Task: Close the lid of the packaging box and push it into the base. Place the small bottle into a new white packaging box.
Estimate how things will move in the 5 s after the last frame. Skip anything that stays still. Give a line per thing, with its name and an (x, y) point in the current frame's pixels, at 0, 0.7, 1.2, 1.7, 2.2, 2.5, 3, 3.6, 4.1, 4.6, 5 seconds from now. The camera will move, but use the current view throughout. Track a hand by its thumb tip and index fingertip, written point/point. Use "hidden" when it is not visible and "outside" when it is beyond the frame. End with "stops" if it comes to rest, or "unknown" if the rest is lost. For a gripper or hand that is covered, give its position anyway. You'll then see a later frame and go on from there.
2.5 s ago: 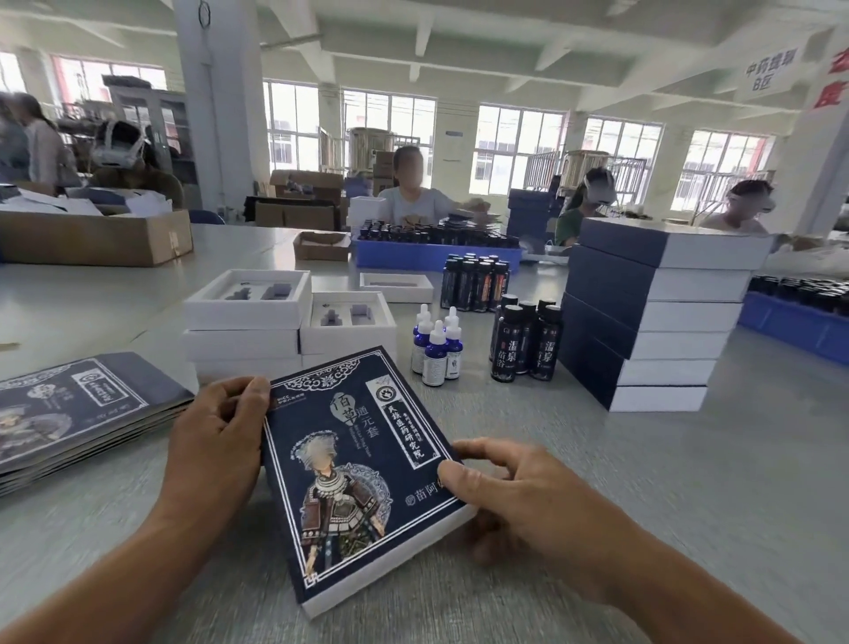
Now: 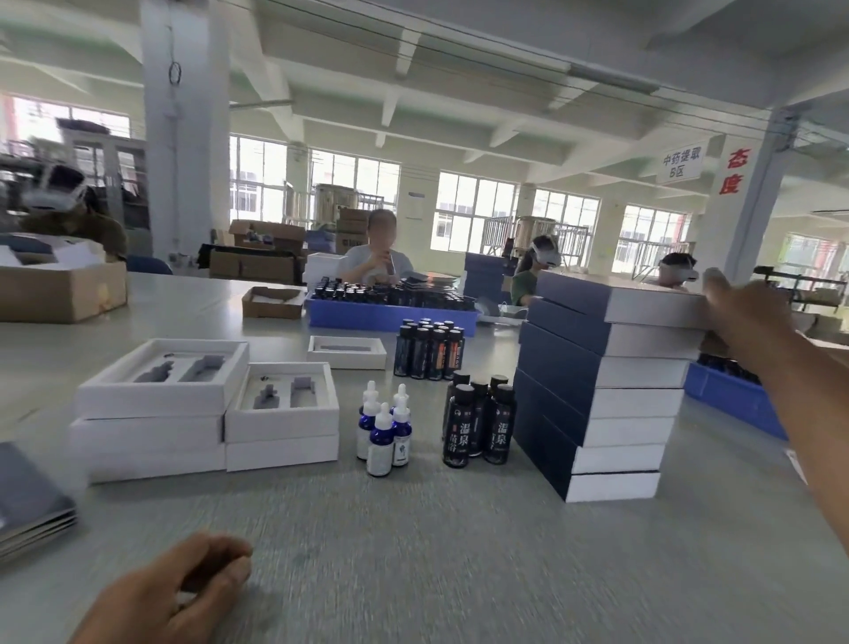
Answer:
white foam box tray: (166, 378) (166, 378) (177, 378) (251, 588) (292, 613) (301, 630) (308, 625) (311, 620) (327, 637) (328, 640) (317, 638)
small blue dropper bottle: (381, 444) (381, 444) (381, 444) (381, 444) (381, 444) (381, 444) (377, 446) (415, 474) (280, 619) outside outside

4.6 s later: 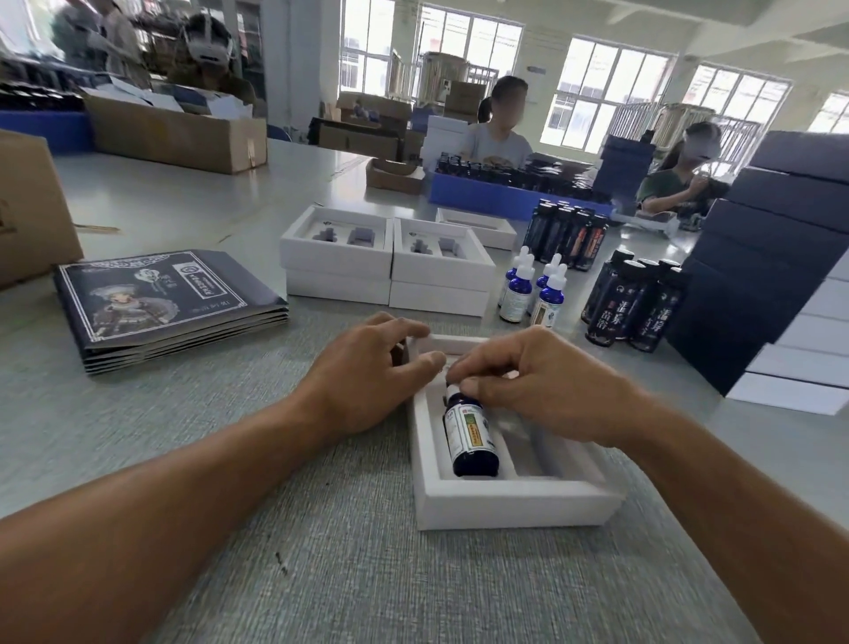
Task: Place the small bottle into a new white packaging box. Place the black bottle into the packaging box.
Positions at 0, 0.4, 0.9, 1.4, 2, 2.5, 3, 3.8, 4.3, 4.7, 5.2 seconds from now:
white foam box tray: (507, 441) (497, 438) (493, 435) (491, 435) (510, 426) (512, 417) (536, 463) (527, 471) stops
small blue dropper bottle: (468, 433) (464, 429) (463, 434) (459, 429) (490, 460) stops
tall black bottle: (614, 304) (614, 304) (614, 304) (614, 304) (614, 304) (621, 300) (659, 369) (580, 426) (577, 453) (571, 456) (577, 471)
left hand: (443, 353)/(432, 321) (445, 351)/(432, 321) (444, 351)/(433, 323) (442, 354)/(431, 322) (448, 355)/(444, 324) (448, 353)/(442, 321) (452, 358)/(444, 358) (448, 363)/(446, 352) stops
right hand: (459, 385)/(442, 385) (471, 475)/(457, 377) (451, 448)/(449, 395) (438, 462)/(441, 400) (612, 337)/(632, 335) (595, 312)/(621, 335) (619, 390)/(643, 395) (553, 431)/(558, 395) (549, 475)/(540, 409) (552, 449)/(526, 393) (542, 465)/(518, 398)

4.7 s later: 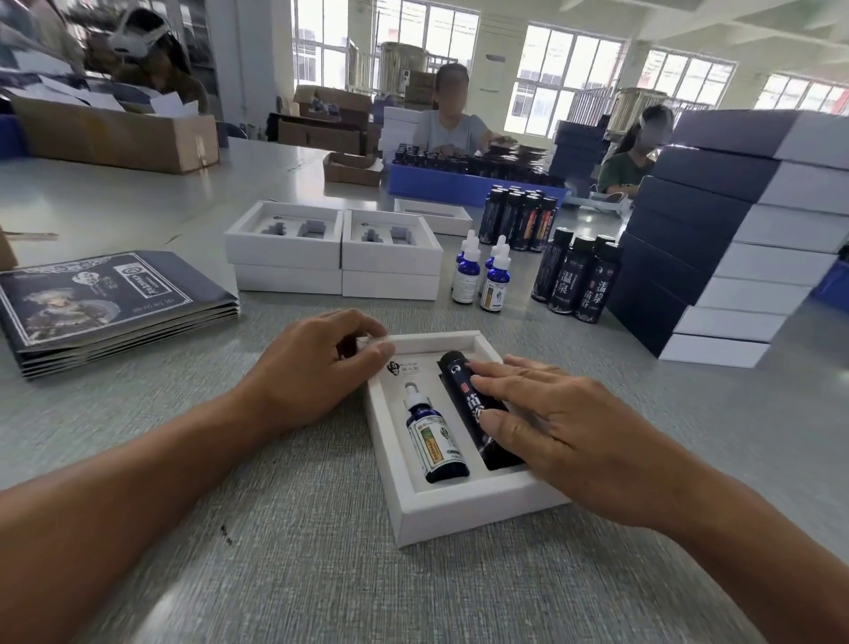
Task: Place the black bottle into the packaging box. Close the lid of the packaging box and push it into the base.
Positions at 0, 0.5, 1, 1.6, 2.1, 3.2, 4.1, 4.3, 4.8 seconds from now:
white foam box tray: (458, 433) (457, 429) (479, 412) (493, 410) (533, 417) (530, 413) (561, 423) (559, 419) (543, 427)
tall black bottle: (478, 408) (477, 418) (519, 378) stops
navy illustrated box sleeve: (106, 297) (106, 297) (106, 297) (106, 297) (158, 316) (354, 344) (359, 340) (360, 346) (364, 352)
left hand: (387, 343)/(389, 331) (388, 343)/(389, 333) (395, 347)/(398, 332) (387, 339)/(383, 324) (290, 309)/(247, 328) (297, 275)/(295, 249) (276, 265)/(279, 256) (282, 284)/(279, 271) (297, 300)/(290, 285)
right hand: (481, 411)/(461, 363) (472, 426)/(454, 369) (516, 397)/(523, 350) (539, 385)/(537, 369) (580, 410)/(589, 375) (582, 398)/(577, 363) (605, 420)/(595, 360) (602, 415)/(596, 361) (580, 418)/(584, 359)

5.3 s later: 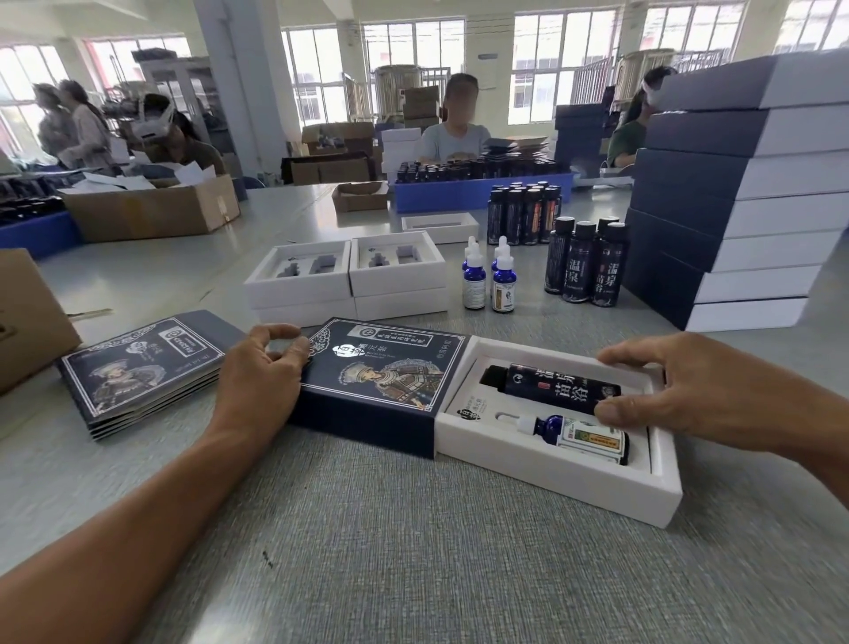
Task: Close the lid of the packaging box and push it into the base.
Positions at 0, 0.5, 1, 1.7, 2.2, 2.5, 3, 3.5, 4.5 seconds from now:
white foam box tray: (557, 422) (530, 425) (414, 474) (371, 449) (389, 459) (405, 439) (405, 438) (407, 452) (402, 458)
navy illustrated box sleeve: (377, 373) (381, 375) (377, 344) (386, 348) (406, 359) (410, 359) (408, 361) (412, 380) (402, 386)
left hand: (310, 335)/(305, 327) (311, 333)/(310, 325) (333, 336)/(318, 321) (348, 339)/(338, 318) (366, 350)/(359, 325) (366, 349)/(361, 326) (368, 350)/(363, 328) (354, 340)/(350, 352) (358, 341)/(350, 325)
right hand: (598, 415)/(584, 351) (565, 416)/(567, 351) (498, 575)/(461, 387) (452, 516)/(449, 373) (467, 536)/(469, 344) (458, 483)/(467, 367) (477, 461)/(468, 359) (493, 478)/(473, 392) (489, 462)/(474, 394)

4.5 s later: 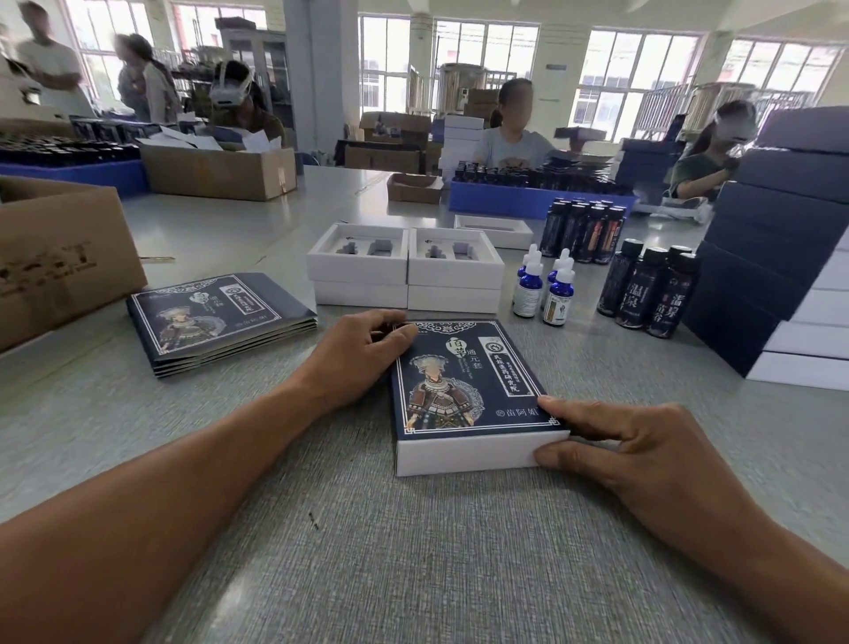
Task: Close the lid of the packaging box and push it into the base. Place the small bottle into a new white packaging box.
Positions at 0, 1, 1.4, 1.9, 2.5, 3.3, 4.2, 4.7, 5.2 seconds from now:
white foam box tray: (478, 449) (563, 484) (696, 539) outside outside outside stops
navy illustrated box sleeve: (471, 378) (523, 402) (647, 427) outside outside (847, 386) stops
white foam box tray: (454, 256) (454, 256) (454, 256) (454, 256) (454, 256) (454, 256) (462, 251) (501, 359) (490, 383)
left hand: (415, 328)/(406, 311) (462, 350)/(467, 347) (445, 364)/(452, 337) unknown
right hand: (543, 470)/(534, 400) (525, 470)/(558, 352) (641, 475)/(654, 390) outside outside (682, 406)/(673, 380) (582, 371)/(589, 366) (583, 371)/(589, 366) (576, 339)/(601, 324)

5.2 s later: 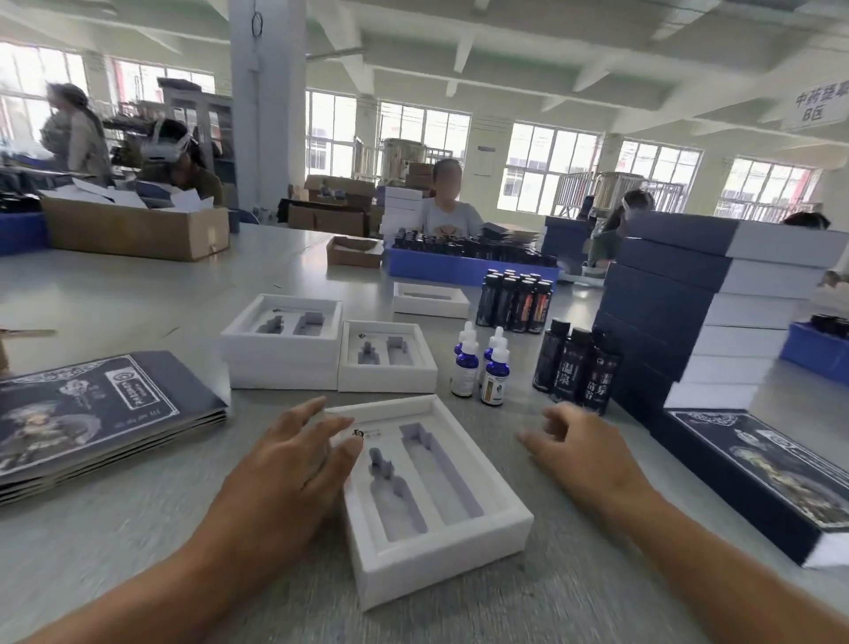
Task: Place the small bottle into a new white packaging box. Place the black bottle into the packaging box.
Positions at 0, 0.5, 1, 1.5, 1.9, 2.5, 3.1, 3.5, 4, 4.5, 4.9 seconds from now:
white foam box tray: (424, 491) (434, 497) (442, 508) (429, 511) (425, 512) (429, 512) (431, 514) (448, 507) (441, 513) (447, 513) (436, 517)
small blue dropper bottle: (495, 376) (494, 373) (455, 439) (406, 507) (406, 523) (409, 521) (414, 521) stops
tall black bottle: (601, 377) (601, 377) (601, 377) (601, 377) (601, 377) (601, 377) (601, 377) (601, 377) (605, 380) (546, 409) (457, 484)
left hand: (353, 440)/(356, 411) (358, 447)/(369, 428) (374, 459)/(383, 437) (377, 460)/(376, 438) (376, 462)/(376, 441) (375, 463)/(378, 443) (371, 468)/(383, 457) (365, 469)/(375, 435) (354, 466)/(358, 435) (373, 466)/(380, 442) (372, 464)/(381, 444)
right hand: (514, 428)/(538, 407) (471, 385)/(493, 394) (428, 470)/(448, 452) (384, 535)/(403, 465) (405, 543)/(405, 498) (405, 533)/(408, 537) (429, 522)/(431, 507) (583, 410)/(598, 417) (585, 401)/(606, 399) (536, 436)/(542, 434) (455, 477)/(469, 464)

